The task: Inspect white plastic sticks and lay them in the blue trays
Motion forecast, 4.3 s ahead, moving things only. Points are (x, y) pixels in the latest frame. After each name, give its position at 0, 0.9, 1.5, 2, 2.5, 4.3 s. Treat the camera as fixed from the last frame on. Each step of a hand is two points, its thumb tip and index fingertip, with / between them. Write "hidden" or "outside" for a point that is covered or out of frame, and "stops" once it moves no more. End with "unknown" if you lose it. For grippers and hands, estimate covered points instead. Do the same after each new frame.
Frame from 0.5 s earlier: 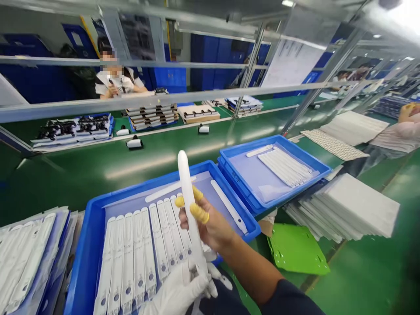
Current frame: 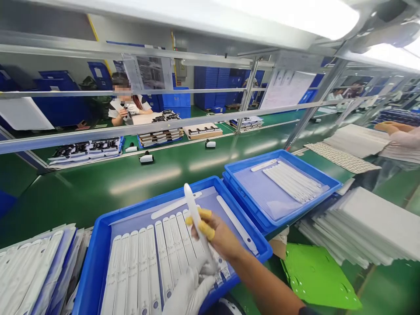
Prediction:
white plastic stick: (199, 227) (209, 227) (210, 228) stops
white plastic stick: (236, 224) (224, 218) (205, 235) (178, 248) (181, 240) (195, 233)
right hand: (196, 218)/(186, 214) (221, 208)/(220, 203) (202, 205)/(197, 201) (192, 222)/(158, 236) (184, 208)/(170, 205) (204, 222)/(189, 228)

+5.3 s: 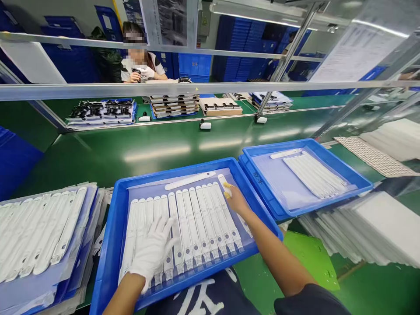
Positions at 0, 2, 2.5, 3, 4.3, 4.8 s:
white plastic stick: (190, 179) (219, 235) (219, 242) (205, 230) (196, 221) (203, 215)
right hand: (221, 191)/(220, 185) (243, 222)/(192, 232) (184, 248)/(201, 213) (202, 180)/(187, 179) (201, 245)/(211, 217) (221, 184)/(215, 183)

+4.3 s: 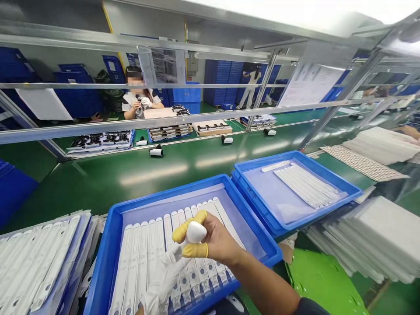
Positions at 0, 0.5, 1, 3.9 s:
white plastic stick: (187, 242) (198, 235) (181, 229) hidden
right hand: (185, 262)/(197, 234) (206, 201)/(203, 201) (202, 199)/(193, 195) unknown

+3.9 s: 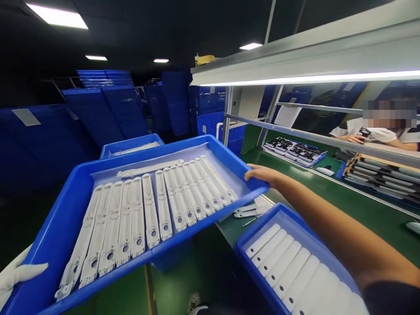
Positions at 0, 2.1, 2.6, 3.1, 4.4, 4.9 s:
white plastic stick: (262, 241) (262, 241) (262, 241) (262, 241) (322, 279) (309, 267)

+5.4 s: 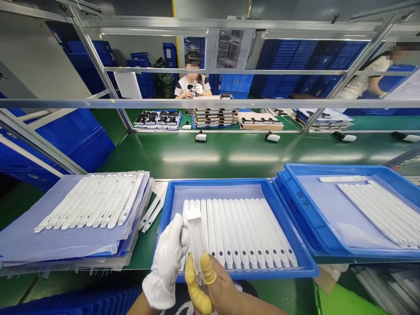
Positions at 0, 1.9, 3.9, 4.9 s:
white plastic stick: (196, 248) (188, 249) (172, 235) (172, 235)
white plastic stick: (186, 213) (186, 213) (200, 248) (192, 224)
left hand: (181, 219)/(195, 233) (195, 269)/(195, 255) outside/(213, 297) (184, 275)/(201, 305)
right hand: (207, 247)/(177, 269) (188, 232)/(180, 230) (201, 217)/(187, 214) (188, 207)/(190, 186)

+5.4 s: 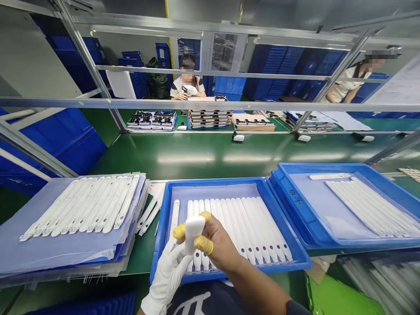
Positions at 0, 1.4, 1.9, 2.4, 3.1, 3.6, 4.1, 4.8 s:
white plastic stick: (193, 235) (181, 233) stops
white plastic stick: (190, 211) (194, 214) (214, 234) (222, 233) (199, 226) (188, 254) (188, 224) (185, 225)
left hand: (190, 248)/(190, 231) (204, 258)/(204, 253) (210, 250)/(213, 257) unknown
right hand: (196, 233)/(190, 226) (194, 216)/(195, 203) (220, 213)/(187, 216) (215, 204)/(197, 200) (193, 193)/(192, 180) (182, 271)/(191, 245) (193, 215)/(190, 207) (191, 218)/(194, 210)

